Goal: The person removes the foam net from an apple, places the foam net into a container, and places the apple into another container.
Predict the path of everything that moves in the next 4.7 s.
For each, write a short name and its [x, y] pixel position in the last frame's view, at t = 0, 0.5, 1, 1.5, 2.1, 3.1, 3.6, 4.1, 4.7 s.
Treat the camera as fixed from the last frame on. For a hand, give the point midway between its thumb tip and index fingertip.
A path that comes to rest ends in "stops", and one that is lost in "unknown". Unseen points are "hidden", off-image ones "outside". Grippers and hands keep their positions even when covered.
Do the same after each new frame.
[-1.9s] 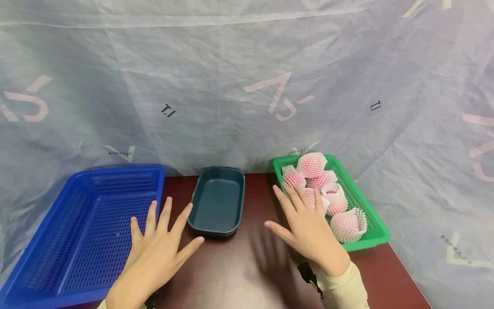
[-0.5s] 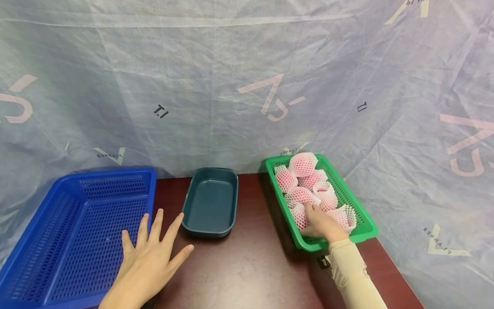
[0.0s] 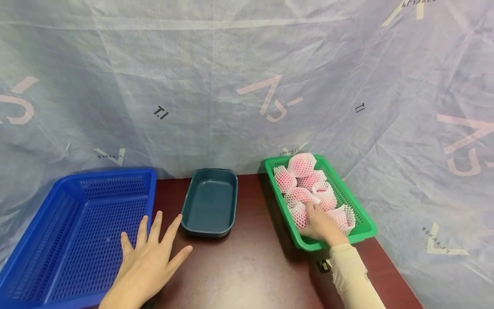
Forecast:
red apple: [301, 215] [308, 209] [294, 215] [269, 225] [236, 238] [220, 233] [203, 231] [173, 236] [140, 259]
white foam net: [300, 215] [306, 208] [293, 214] [268, 223] [236, 237] [221, 234] [212, 233] [219, 224] [213, 176]
left hand: [187, 231] [188, 234] [186, 235] [205, 225] [220, 233] [214, 242] [202, 239] [172, 241] [140, 265]
right hand: [303, 221] [313, 211] [297, 215] [272, 223] [240, 236] [227, 228] [229, 227] [239, 218] [224, 173]

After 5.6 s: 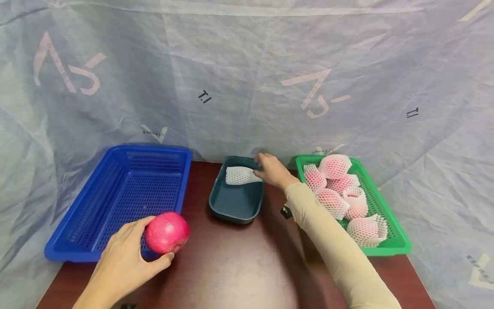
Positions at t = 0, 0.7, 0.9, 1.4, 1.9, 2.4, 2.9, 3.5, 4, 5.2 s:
red apple: [167, 233] [170, 226] [170, 221] [157, 178] [137, 179] [132, 187] stops
left hand: [165, 238] [168, 230] [168, 223] [154, 182] [133, 179] [132, 177] [180, 211] [194, 229] [191, 233] [187, 242]
right hand: [254, 168] [280, 212] [283, 217] [285, 227] [291, 241] [285, 242] [282, 240] [284, 239] [316, 208] [330, 199]

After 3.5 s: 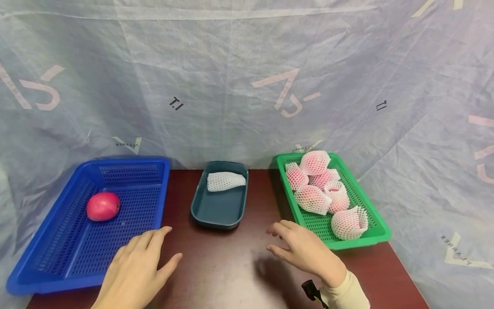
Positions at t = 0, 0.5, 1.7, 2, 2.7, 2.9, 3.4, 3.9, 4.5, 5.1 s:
red apple: [311, 199] [311, 199] [310, 196] [313, 194] [288, 233] [277, 240] [252, 244] [238, 250] [217, 243] [203, 236]
white foam net: [313, 200] [313, 200] [310, 197] [312, 195] [285, 233] [274, 240] [249, 246] [236, 251] [220, 244] [223, 242]
left hand: [175, 242] [172, 247] [168, 257] [177, 254] [183, 252] [191, 249] [217, 243] [225, 252] [209, 247] [196, 240]
right hand: [270, 241] [299, 206] [313, 196] [315, 195] [288, 234] [274, 238] [249, 243] [234, 248] [236, 240] [245, 246]

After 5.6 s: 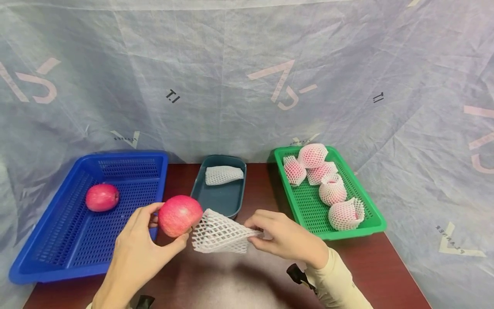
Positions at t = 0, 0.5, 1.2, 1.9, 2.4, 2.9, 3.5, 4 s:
red apple: [180, 216] [170, 225] [164, 236] [163, 236] [168, 238] [174, 235] [147, 194] [142, 183]
white foam net: [219, 233] [229, 203] [220, 175] stops
left hand: [175, 223] [164, 230] [161, 241] [161, 242] [166, 242] [172, 239] [143, 197] [142, 187]
right hand: [248, 238] [250, 200] [232, 167] [232, 174] [244, 190] [254, 224] [257, 240] [259, 246]

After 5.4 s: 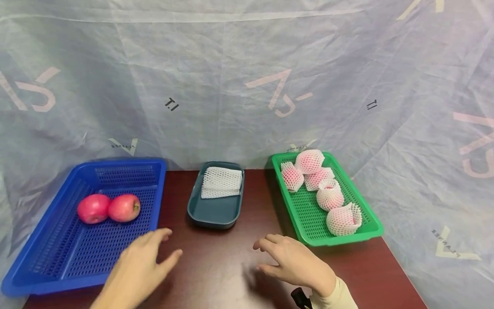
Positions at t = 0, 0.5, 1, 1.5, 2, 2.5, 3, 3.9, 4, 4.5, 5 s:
red-yellow apple: [342, 221] [342, 221] [342, 221] [342, 221] [342, 220] [342, 218] [340, 207] [283, 216] [275, 217] [235, 230] [222, 239]
white foam net: [344, 220] [344, 220] [344, 220] [344, 220] [342, 220] [341, 218] [339, 207] [281, 216] [274, 217] [234, 230] [219, 240]
left hand: [175, 240] [188, 251] [189, 258] [191, 262] [189, 265] [186, 266] [188, 265] [189, 257] [192, 254] [208, 245] [207, 246]
right hand: [257, 259] [258, 259] [285, 231] [324, 212] [338, 219] [341, 218] [344, 208] [285, 216] [276, 217] [238, 229] [221, 237]

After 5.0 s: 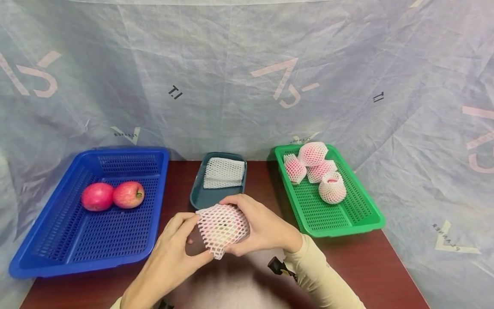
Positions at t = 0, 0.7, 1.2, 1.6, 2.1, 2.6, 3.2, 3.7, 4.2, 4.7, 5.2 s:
red-yellow apple: [225, 228] [217, 233] [205, 234] [189, 230] [174, 236] [164, 243] [161, 242] [165, 238] [166, 236] [150, 222] [139, 173]
white foam net: [222, 229] [217, 234] [212, 234] [225, 222] [222, 181] [218, 181] [217, 185] [219, 188] stops
left hand: [210, 236] [209, 240] [200, 238] [189, 234] [175, 239] [167, 245] [164, 245] [167, 243] [166, 240] [149, 223] [136, 181]
right hand: [224, 226] [220, 233] [235, 228] [247, 221] [243, 182] [232, 181] [232, 183] [242, 199] [259, 232] [258, 234] [266, 236]

